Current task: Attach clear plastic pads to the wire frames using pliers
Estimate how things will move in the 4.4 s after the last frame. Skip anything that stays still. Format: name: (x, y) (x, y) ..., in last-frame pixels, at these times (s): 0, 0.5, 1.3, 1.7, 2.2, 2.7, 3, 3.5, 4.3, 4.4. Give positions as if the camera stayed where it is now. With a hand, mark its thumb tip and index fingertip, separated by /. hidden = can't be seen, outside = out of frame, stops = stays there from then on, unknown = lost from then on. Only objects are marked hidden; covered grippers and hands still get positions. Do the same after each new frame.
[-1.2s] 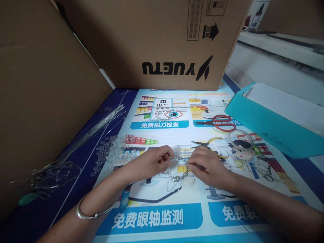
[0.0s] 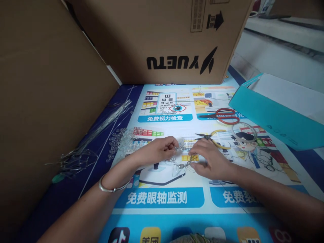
yellow-handled pliers: (212, 136) (212, 136) (212, 136) (212, 136) (212, 136) (216, 138) (213, 137) (212, 137) (215, 142) (215, 142)
right hand: (192, 165)/(190, 156) (187, 167)/(189, 157) (188, 158)/(191, 155) (211, 142)/(209, 145) (230, 147)/(225, 143) (221, 146)/(221, 145) (216, 144)/(212, 139) (217, 144)/(218, 146) (219, 138)/(217, 140) (219, 138)/(218, 140)

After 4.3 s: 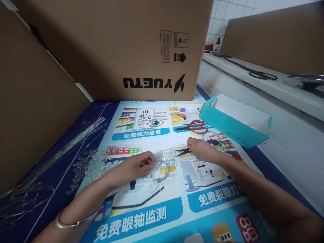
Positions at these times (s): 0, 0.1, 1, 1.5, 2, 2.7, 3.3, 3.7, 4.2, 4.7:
yellow-handled pliers: (188, 151) (188, 151) (189, 151) (183, 151) (185, 150) (188, 149) (190, 139) (186, 139) stops
right hand: (192, 147)/(191, 148) (192, 146)/(191, 148) (195, 143)/(192, 142) (187, 149)/(182, 150) (177, 154)/(172, 156) (193, 157)/(191, 154) (197, 143)/(198, 144) (193, 144)/(193, 146) (193, 151)/(192, 152) (195, 153)/(191, 154)

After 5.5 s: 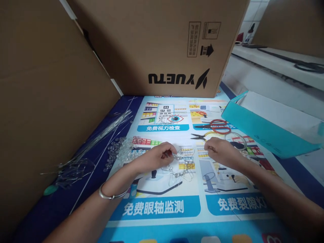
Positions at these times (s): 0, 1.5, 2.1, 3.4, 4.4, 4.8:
left hand: (172, 159)/(176, 155) (177, 154)/(176, 156) (175, 154)/(174, 156) (173, 155)/(175, 156) (171, 161)/(171, 162) (168, 156)/(167, 159)
right hand: (211, 149)/(207, 151) (182, 149)/(176, 149) (177, 149)/(177, 153) (182, 147)/(180, 151) (180, 153)/(179, 157) (177, 155)/(176, 157)

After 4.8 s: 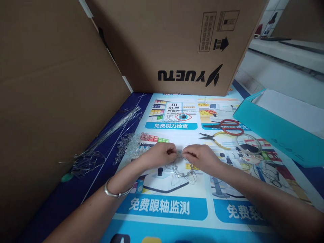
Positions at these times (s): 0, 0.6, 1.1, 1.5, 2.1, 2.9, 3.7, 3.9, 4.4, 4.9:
right hand: (185, 155)/(183, 157) (184, 154)/(182, 155) (183, 154)/(181, 156) (184, 155)/(182, 158) (185, 155)/(183, 158) (186, 157)/(186, 161) (185, 159)/(189, 164) (184, 161)/(191, 164) (183, 153)/(183, 159) (185, 157)/(185, 161)

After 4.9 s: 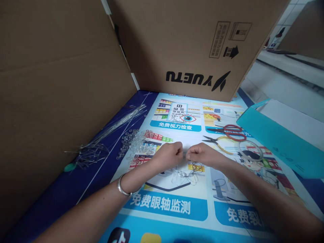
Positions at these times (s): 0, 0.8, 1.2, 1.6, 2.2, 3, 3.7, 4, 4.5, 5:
right hand: (189, 157)/(189, 162) (188, 160)/(191, 166) (187, 165)/(191, 169) (188, 153)/(186, 156) (190, 156)/(188, 160) (191, 167)/(195, 171) (193, 164)/(196, 169) (192, 163)/(196, 169) (192, 159)/(191, 165) (192, 161)/(191, 166)

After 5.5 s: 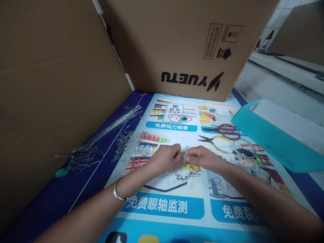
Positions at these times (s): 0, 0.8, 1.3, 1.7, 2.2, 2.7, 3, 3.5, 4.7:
right hand: (187, 159)/(185, 163) (186, 156)/(184, 159) (188, 158)/(185, 159) (188, 161)/(185, 159) (187, 161)/(187, 158) (187, 161)/(187, 158) (188, 160)/(186, 158) (187, 160)/(185, 158) (187, 161)/(181, 156)

